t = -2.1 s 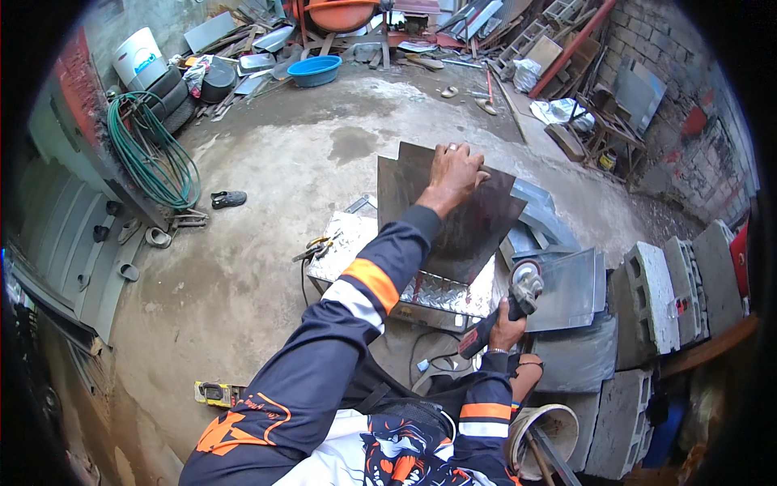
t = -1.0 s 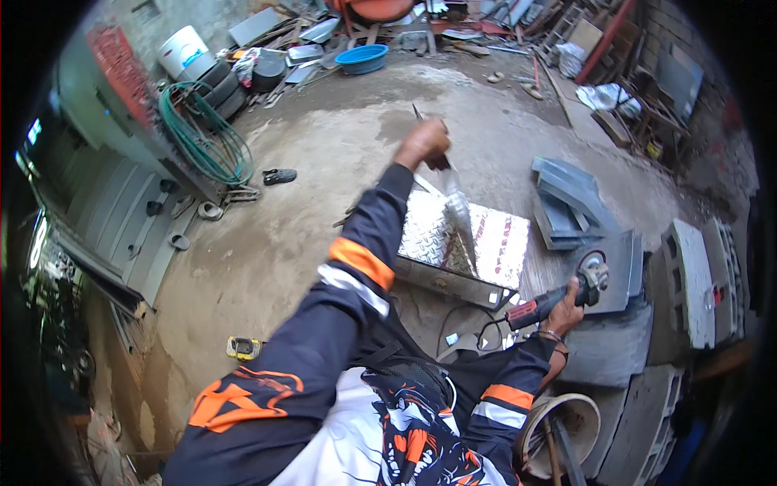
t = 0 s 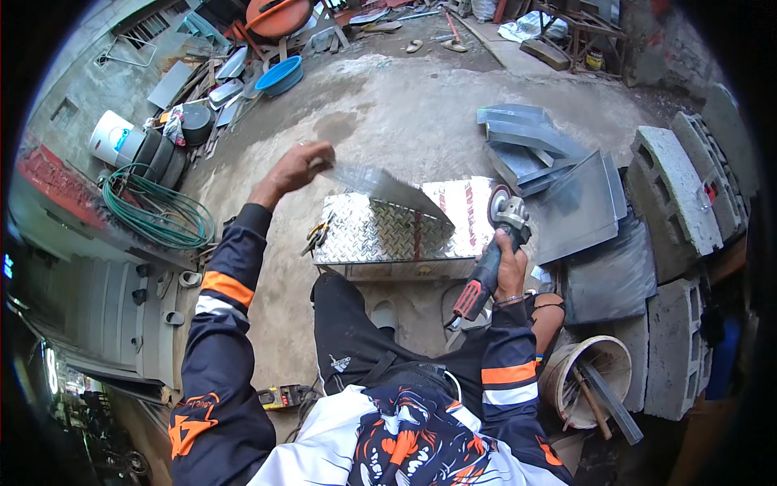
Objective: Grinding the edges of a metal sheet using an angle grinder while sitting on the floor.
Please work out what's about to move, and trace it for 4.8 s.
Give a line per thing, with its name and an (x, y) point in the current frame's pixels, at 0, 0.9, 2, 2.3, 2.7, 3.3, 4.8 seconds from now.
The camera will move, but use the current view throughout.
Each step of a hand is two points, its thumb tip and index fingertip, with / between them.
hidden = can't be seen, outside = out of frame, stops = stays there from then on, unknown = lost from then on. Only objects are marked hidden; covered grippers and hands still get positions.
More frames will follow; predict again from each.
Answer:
notched metal sheet: (388, 191) (400, 217) (402, 221) stops
angle grinder: (494, 255) (482, 264) (476, 284) (474, 284) (466, 283) (472, 276) (461, 282)
left hand: (331, 166)/(332, 159) (381, 258)/(390, 244) (388, 264)/(398, 247) (388, 263)/(398, 247) (389, 264)/(400, 247) (392, 263)/(401, 247) (387, 264)/(391, 249)
right hand: (503, 231)/(496, 240) (469, 257)/(491, 257) (459, 286)/(484, 284) (458, 284)/(483, 282) (449, 287)/(474, 282) (455, 276)/(480, 271) (448, 291)/(469, 279)

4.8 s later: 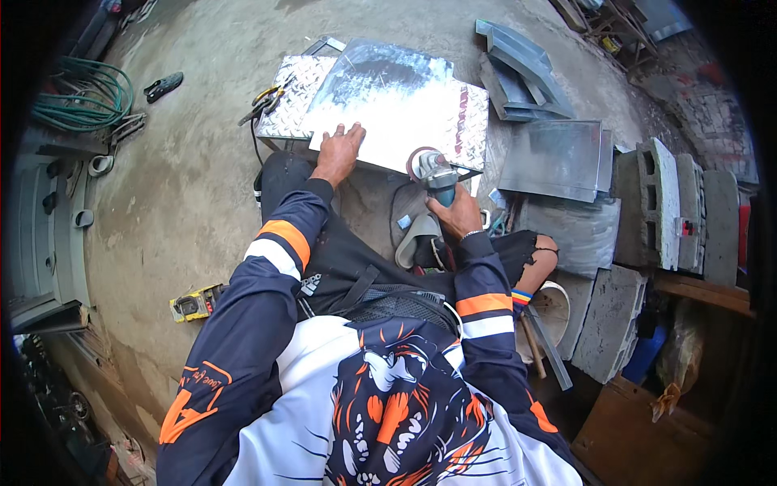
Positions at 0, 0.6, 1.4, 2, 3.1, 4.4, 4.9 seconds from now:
notched metal sheet: (382, 104) (381, 105) (381, 104) (382, 105) (384, 104) (404, 50) (396, 55)
angle grinder: (443, 191) (439, 188) (445, 184) (445, 179) (473, 193) (485, 140) (509, 134)
left hand: (349, 149)/(359, 132) (349, 147)/(359, 131) (350, 147)/(359, 132) (350, 147)/(360, 133) (346, 149)/(359, 133) outside outside
right hand: (429, 198)/(450, 190) (426, 198)/(449, 188) (431, 192)/(455, 185) (431, 184)/(457, 179) (457, 189)/(478, 194) (508, 113)/(482, 118) (529, 94)/(502, 107)

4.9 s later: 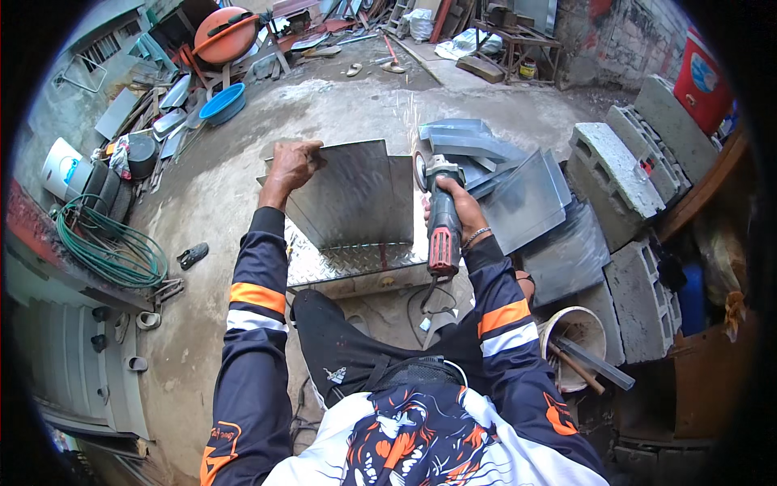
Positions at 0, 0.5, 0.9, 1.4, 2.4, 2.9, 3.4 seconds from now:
notched metal sheet: (350, 197) (351, 197) (346, 198) (351, 200) (456, 127) (515, 174) (525, 184)
angle grinder: (443, 214) (466, 202) (442, 209) (424, 203) (474, 261) (484, 274) (481, 264)
left hand: (322, 162)/(322, 149) (327, 167)/(325, 150) (325, 167)/(323, 151) (321, 170)/(323, 153) (451, 76)/(444, 64) (523, 136)/(518, 132) (538, 146)/(531, 145)
right hand: (440, 178)/(430, 198) (449, 173)/(457, 190) (429, 178)/(432, 199) (410, 171)/(417, 184) (491, 243)/(479, 250) (505, 263)/(491, 268) (498, 252)/(481, 257)

